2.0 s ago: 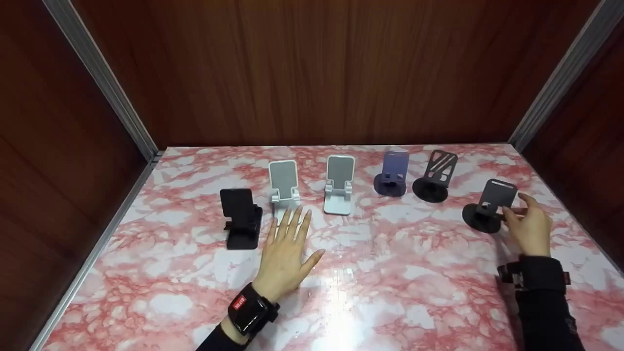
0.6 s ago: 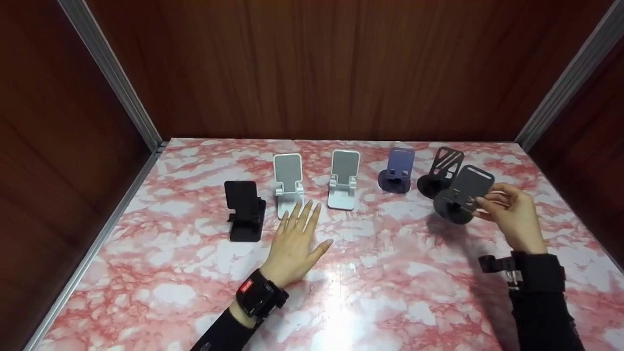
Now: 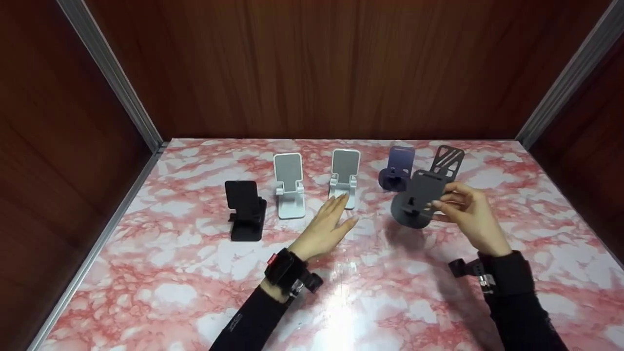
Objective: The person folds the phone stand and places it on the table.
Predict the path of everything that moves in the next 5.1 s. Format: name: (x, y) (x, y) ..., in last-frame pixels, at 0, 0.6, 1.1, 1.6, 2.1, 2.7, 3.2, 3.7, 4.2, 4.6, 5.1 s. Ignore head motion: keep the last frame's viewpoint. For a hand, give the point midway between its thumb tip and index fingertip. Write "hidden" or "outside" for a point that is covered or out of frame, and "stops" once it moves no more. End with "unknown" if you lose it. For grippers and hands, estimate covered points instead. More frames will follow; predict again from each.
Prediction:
dark gray phone stand with solid plate: (420, 198) (378, 199) (369, 200) (367, 201) (366, 201) (367, 202) (368, 202) (372, 205) (373, 207) (374, 207) (373, 202)
right hand: (440, 196) (400, 195) (391, 196) (390, 198) (391, 200) (392, 202) (393, 204) (394, 208) (388, 209) (389, 210) (396, 203)

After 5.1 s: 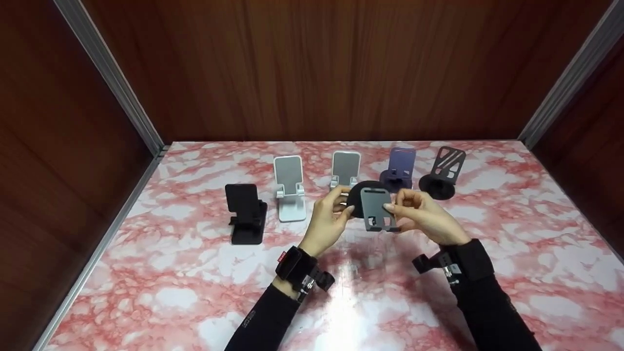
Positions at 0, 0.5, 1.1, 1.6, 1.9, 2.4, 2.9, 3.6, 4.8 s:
right hand: (396, 205) (391, 195) (387, 197) (385, 198) (384, 200) (383, 203) stops

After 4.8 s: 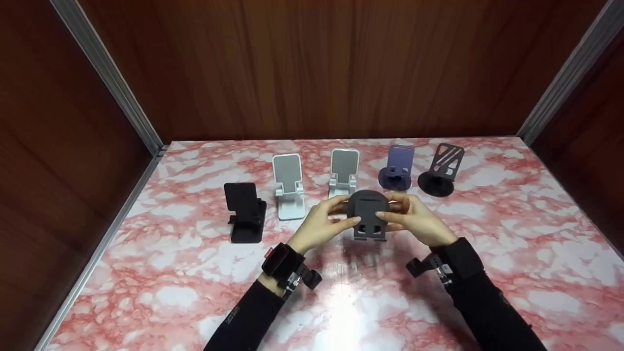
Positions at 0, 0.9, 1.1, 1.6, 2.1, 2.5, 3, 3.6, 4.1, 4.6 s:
dark gray phone stand with solid plate: (369, 214) (388, 215) (396, 216) (424, 219) (446, 221) stops
left hand: (362, 205) (335, 206) (329, 206) unknown
right hand: (381, 205) (402, 210) (412, 212) (436, 214) (458, 214) (465, 211) (465, 210) (465, 212) (466, 209) (464, 179)

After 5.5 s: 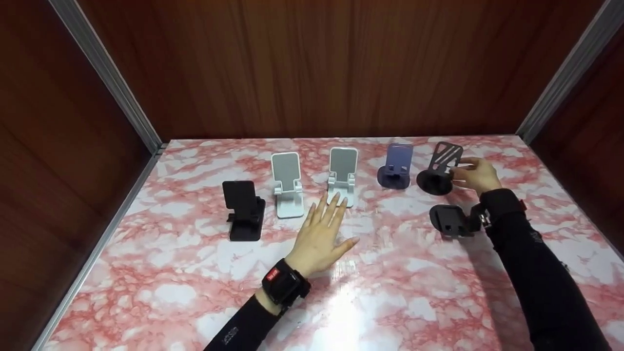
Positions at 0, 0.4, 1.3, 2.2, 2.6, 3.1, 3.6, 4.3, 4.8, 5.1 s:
black phone stand with diagonal slots: (440, 169) (442, 170) (447, 167) (386, 199) (364, 207) (354, 214) (351, 215) (348, 217) stops
right hand: (459, 161) (458, 167) (461, 166) (405, 195) (384, 201) (374, 209) (376, 212) (374, 222) stops

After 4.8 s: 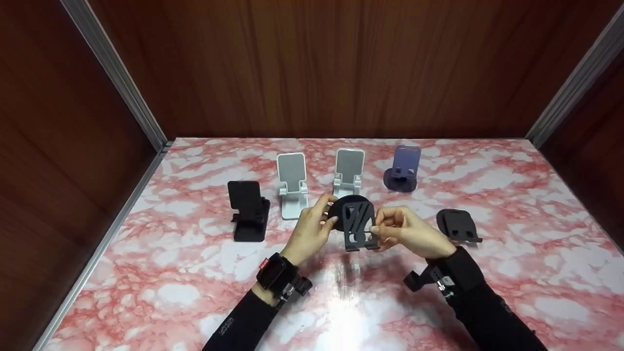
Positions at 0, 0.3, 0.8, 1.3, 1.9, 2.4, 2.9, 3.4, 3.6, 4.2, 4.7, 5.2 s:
left hand: (343, 208) (345, 207) (344, 206) (344, 206) (347, 210) (349, 211) (356, 216) stops
right hand: (379, 230) (380, 230) (379, 229) (379, 211) (374, 212) (376, 213) (373, 214) (372, 216) (371, 217) (369, 218) (368, 219) (372, 212)

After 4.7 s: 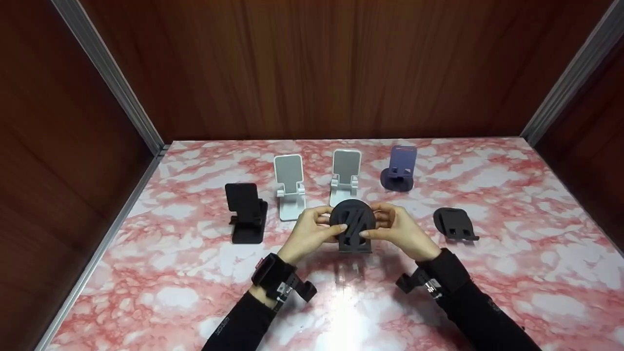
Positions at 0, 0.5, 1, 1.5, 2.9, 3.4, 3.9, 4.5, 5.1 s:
black phone stand with diagonal slots: (353, 224) (355, 225) (363, 221) (384, 213) (407, 220) stops
left hand: (350, 219) (353, 218) (347, 200) (341, 202) (330, 207) unknown
right hand: (366, 219) (369, 212) (378, 208) (399, 199) (421, 205) (422, 210) (422, 205) (419, 200) (419, 168)

